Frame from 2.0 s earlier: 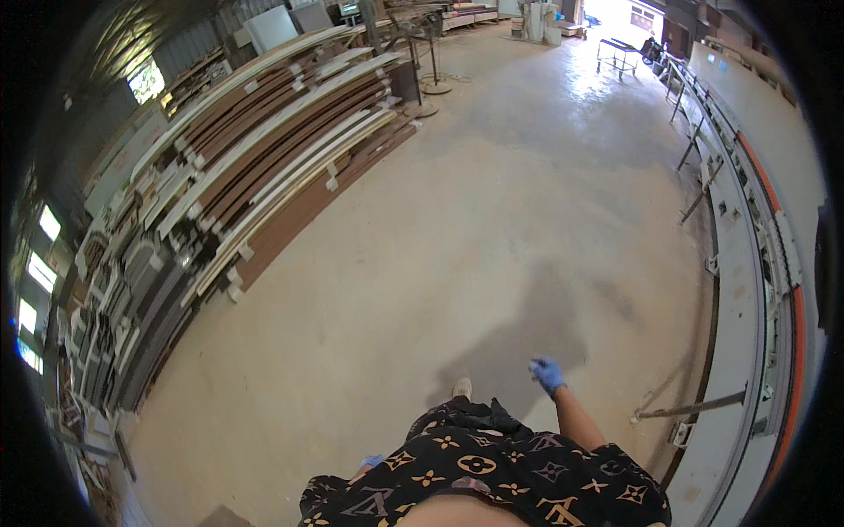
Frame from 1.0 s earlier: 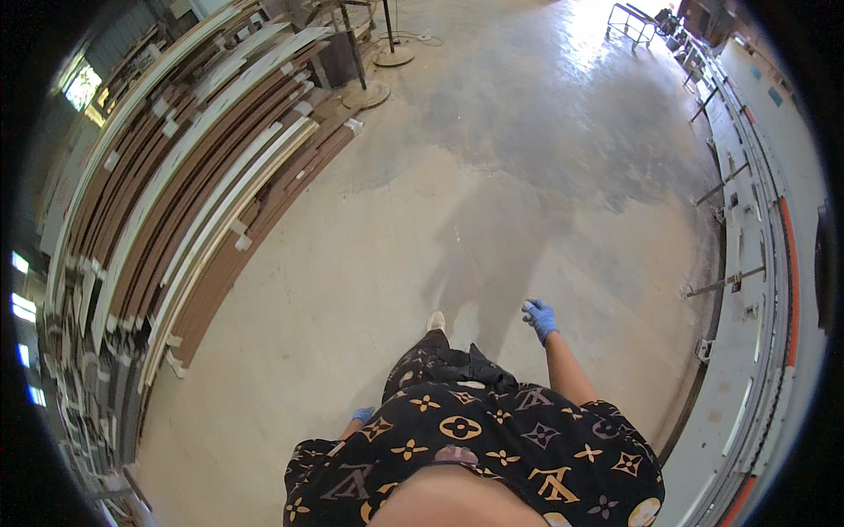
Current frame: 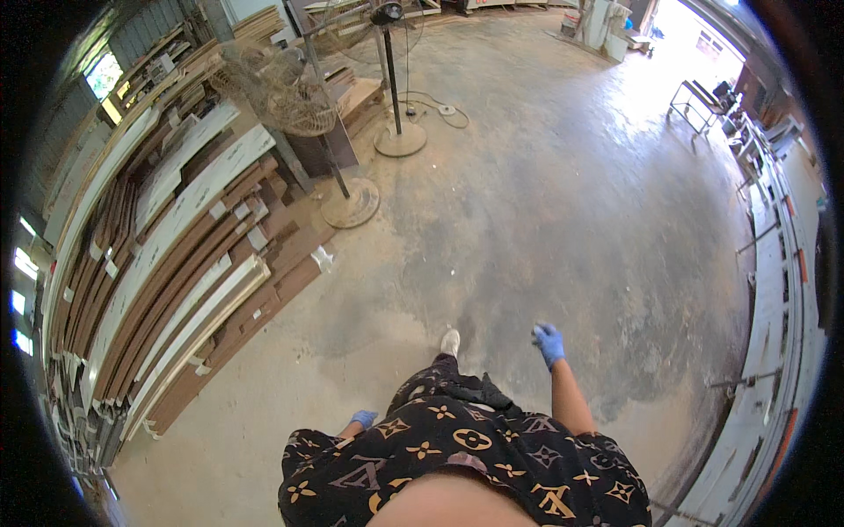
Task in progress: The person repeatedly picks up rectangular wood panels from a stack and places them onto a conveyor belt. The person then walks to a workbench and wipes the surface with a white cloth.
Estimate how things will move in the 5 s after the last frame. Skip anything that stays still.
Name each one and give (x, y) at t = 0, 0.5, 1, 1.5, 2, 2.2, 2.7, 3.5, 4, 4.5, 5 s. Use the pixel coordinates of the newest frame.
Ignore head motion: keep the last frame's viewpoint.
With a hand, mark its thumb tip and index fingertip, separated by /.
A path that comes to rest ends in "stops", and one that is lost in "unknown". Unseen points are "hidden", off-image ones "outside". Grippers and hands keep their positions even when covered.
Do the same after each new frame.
left hand: (381, 414)/(378, 408) (463, 183)/(459, 188) (460, 201)/(455, 209) (463, 82)/(461, 87) (465, 90)/(463, 96) (453, 88)/(451, 93) (437, 39)/(435, 43) (393, 42)/(393, 44) (385, 33)/(384, 35) (359, 37)/(359, 39) (345, 11)/(344, 12)
right hand: (536, 332)/(535, 331) (582, 296)/(582, 302) (556, 126)/(555, 130) (558, 133)/(559, 137) (515, 55)/(515, 57) (502, 52)/(503, 55) (504, 50)/(506, 53) (438, 23)/(440, 25) (421, 18)/(424, 19) (389, 17)/(391, 19) (390, 15)/(391, 17)

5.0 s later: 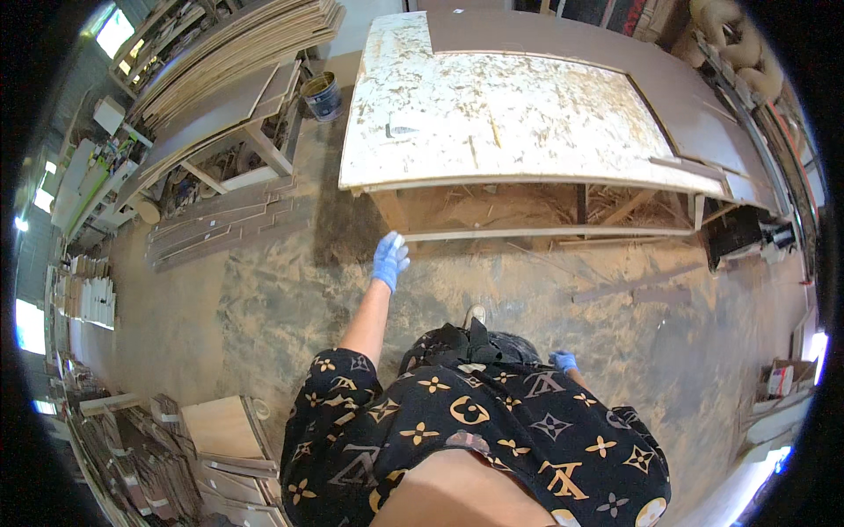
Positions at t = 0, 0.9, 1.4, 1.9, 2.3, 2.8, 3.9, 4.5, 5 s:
white strip of printed labels: (401, 132) (440, 123) (440, 96) (439, 127) (571, 157) (656, 270) (689, 168) (696, 168) (748, 207)
left hand: (394, 240)/(392, 233) (417, 100)/(419, 100) (459, 132)/(455, 119) (430, 103)/(433, 99) (572, 146)/(580, 147) (645, 264)/(649, 259) (687, 160)/(689, 161) (691, 161)/(692, 160) (744, 199)/(743, 199)
right hand: (548, 350)/(547, 350) (531, 301)/(528, 302) (524, 227)/(524, 227) (521, 250)/(521, 251) (564, 254)/(565, 252) (661, 300)/(663, 293) (691, 185)/(694, 182) (703, 185)/(703, 181) (758, 219)/(755, 214)

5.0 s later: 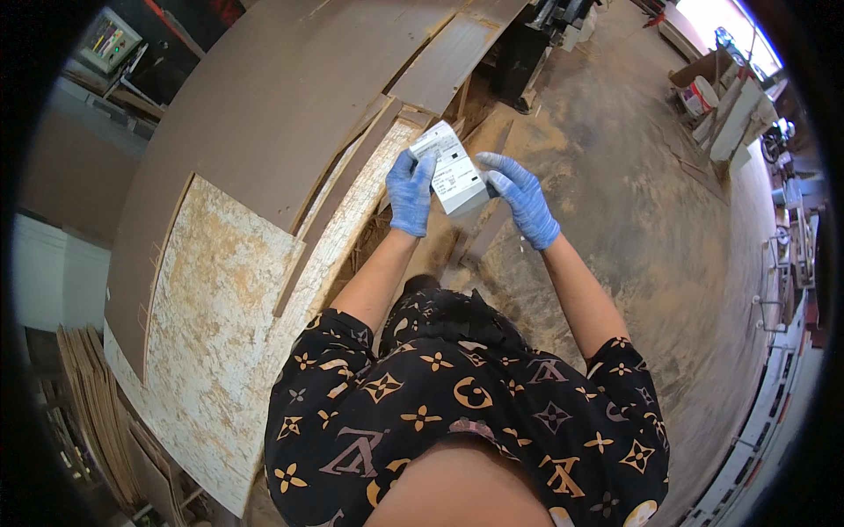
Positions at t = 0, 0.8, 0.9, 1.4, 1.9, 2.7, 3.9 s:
white strip of printed labels: (451, 169) (405, 56) (387, 54) (355, 49) (363, 45) (359, 134) (290, 233)
large brown wood panel: (257, 145) (257, 145) (257, 145) (257, 145) (257, 145) (257, 145) (286, 166)
small white sticker label: hidden hidden (395, 35) (401, 2) stops
small white sticker label: hidden hidden hidden hidden hidden (357, 67) (282, 205)
left hand: (430, 156)/(432, 151) (401, 47)/(402, 42) (382, 53)/(379, 48) (352, 48)/(341, 53) (364, 47)/(350, 50) (335, 145)/(334, 149) (290, 260)/(287, 259)
right hand: (491, 175)/(478, 158) (427, 58)/(421, 54) (411, 49)/(408, 47) (401, 1)/outside (379, 26)/(368, 27) (360, 59)/(358, 55) (371, 113)/(364, 103)

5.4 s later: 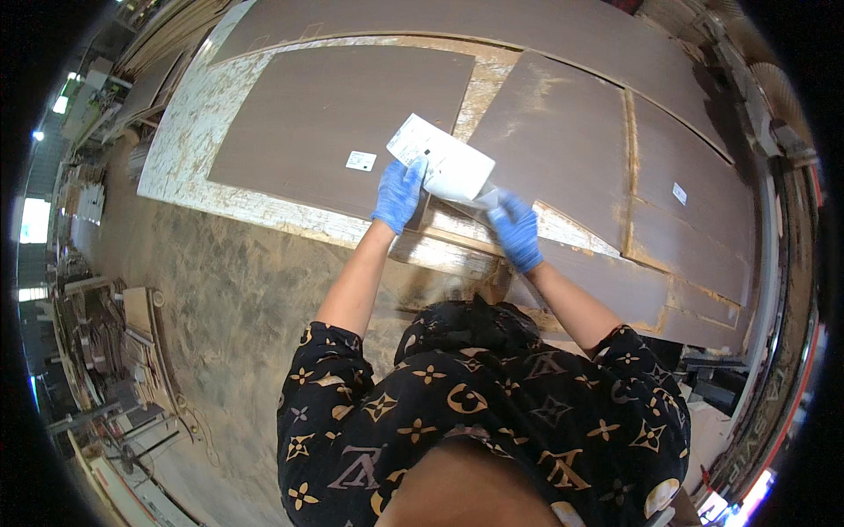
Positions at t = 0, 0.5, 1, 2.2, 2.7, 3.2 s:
white strip of printed labels: (442, 159) (466, 193) (446, 210) (518, 190) (533, 227) (507, 226)
small white sticker label: hidden hidden (477, 204) hidden (516, 176) (516, 176)
left hand: (422, 161)/(425, 161) (457, 187)/(460, 193) (426, 199)/(433, 207) (518, 191)/(518, 183) (530, 195)/(529, 197) (492, 196)/(492, 196)
right hand: (488, 211)/(487, 195) (485, 200)/(483, 179) (479, 197)/(479, 194) (558, 209)/(554, 190) (550, 221)/(546, 212) (585, 194)/(596, 186)

